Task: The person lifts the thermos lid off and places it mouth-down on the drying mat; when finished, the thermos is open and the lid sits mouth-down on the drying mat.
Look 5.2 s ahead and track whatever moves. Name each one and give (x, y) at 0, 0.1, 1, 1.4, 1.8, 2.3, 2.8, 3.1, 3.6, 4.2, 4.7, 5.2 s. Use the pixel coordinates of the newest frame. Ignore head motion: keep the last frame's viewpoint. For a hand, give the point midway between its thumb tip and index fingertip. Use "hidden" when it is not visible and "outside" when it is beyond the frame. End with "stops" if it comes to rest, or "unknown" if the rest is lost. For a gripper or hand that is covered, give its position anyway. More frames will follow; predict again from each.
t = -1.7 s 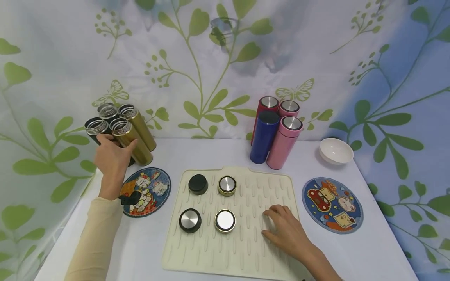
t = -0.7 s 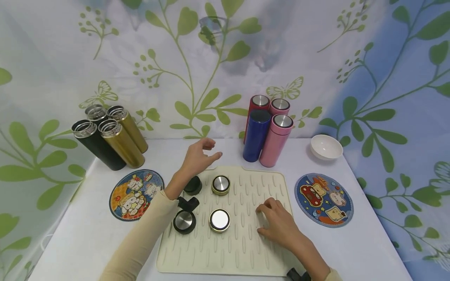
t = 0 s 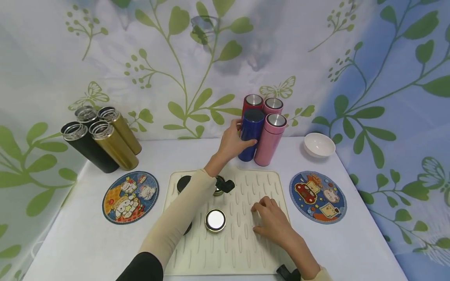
blue thermos: (249, 140) (249, 140) (231, 146) (222, 156) (201, 177) (195, 196) (197, 218) (191, 222) (187, 226) (188, 229) (188, 220) (187, 227)
blue thermos lid: (253, 118) (254, 118) (215, 131) (194, 139) (198, 147) (215, 182) (236, 208) (235, 219) (234, 227) (232, 227) (238, 222) (232, 224)
left hand: (252, 130) (252, 129) (230, 143) (215, 151) (206, 164) (209, 195) (221, 215) (223, 222) (220, 229) stops
right hand: (256, 221) (256, 221) (256, 222) (256, 222) (256, 221) (256, 222) (243, 209) (231, 214) (227, 227) (228, 227) (230, 218) (226, 225)

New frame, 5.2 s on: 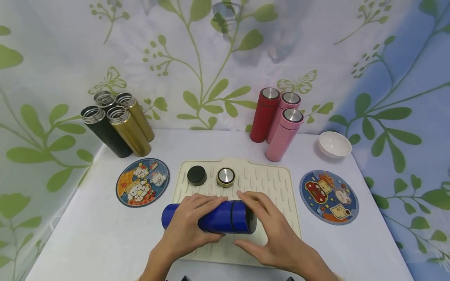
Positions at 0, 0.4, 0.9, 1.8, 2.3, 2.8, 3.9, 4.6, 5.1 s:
blue thermos: (198, 216) (201, 212) (203, 205) (183, 187) (172, 174) (172, 173) (161, 151) (159, 129) (156, 121)
blue thermos lid: (243, 217) (248, 216) (249, 206) (250, 184) (247, 177) stops
left hand: (230, 219) (233, 217) (233, 207) (193, 181) (181, 171) (180, 169) (164, 144) (158, 120) (155, 112)
right hand: (238, 218) (243, 212) (243, 214) (249, 184) (247, 177) (248, 177) (267, 200) (266, 206) (266, 206)

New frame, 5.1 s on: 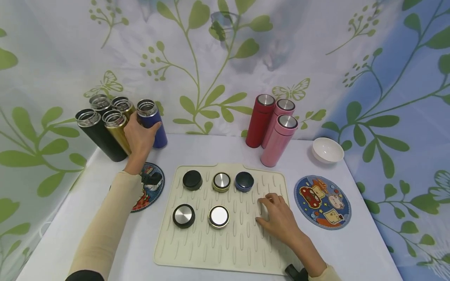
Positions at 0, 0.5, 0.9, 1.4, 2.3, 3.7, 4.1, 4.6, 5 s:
left hand: (152, 116) (151, 115) (147, 113) (145, 114) (157, 123) (258, 118) (262, 117) (262, 119) (257, 120)

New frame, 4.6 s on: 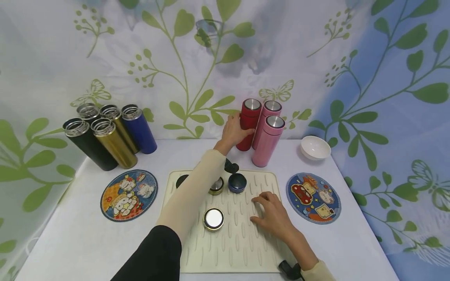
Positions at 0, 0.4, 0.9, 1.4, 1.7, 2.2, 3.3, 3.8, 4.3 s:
red thermos: (247, 129) (242, 128) (235, 123) (224, 134) (216, 144) (208, 173) (192, 198) (190, 205) (189, 201)
red thermos lid: (252, 106) (246, 109) (240, 100) (229, 97) (224, 113) (237, 165) (237, 198) (236, 204) (232, 203)
left hand: (251, 121) (246, 121) (240, 116) (231, 120) (222, 136) (221, 173) (218, 200) (217, 206) (215, 203)
right hand: (254, 210) (255, 210) (255, 210) (255, 210) (254, 210) (254, 203) (233, 196) (231, 203) (226, 205)

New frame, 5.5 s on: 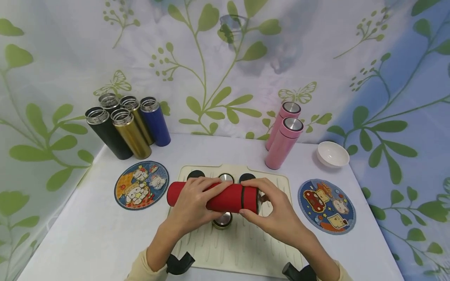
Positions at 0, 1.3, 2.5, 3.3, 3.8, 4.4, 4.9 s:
red thermos: (205, 196) (204, 195) (187, 174) (164, 156) (153, 139) (153, 135) (153, 135)
red thermos lid: (250, 199) (250, 199) (250, 214) stops
left hand: (232, 197) (230, 198) (193, 175) (168, 154) (154, 134) (153, 129) (152, 130)
right hand: (244, 197) (246, 197) (250, 216) (256, 218) (266, 219) stops

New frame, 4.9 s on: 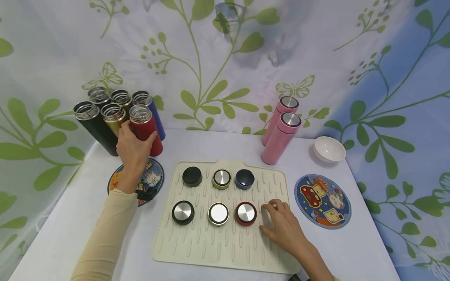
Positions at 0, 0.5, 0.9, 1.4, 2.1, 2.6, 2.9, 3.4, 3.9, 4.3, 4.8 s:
left hand: (145, 126) (142, 127) (139, 132) (158, 143) (223, 144) (256, 142) (268, 140) (284, 134) (286, 132) (284, 139) (278, 133)

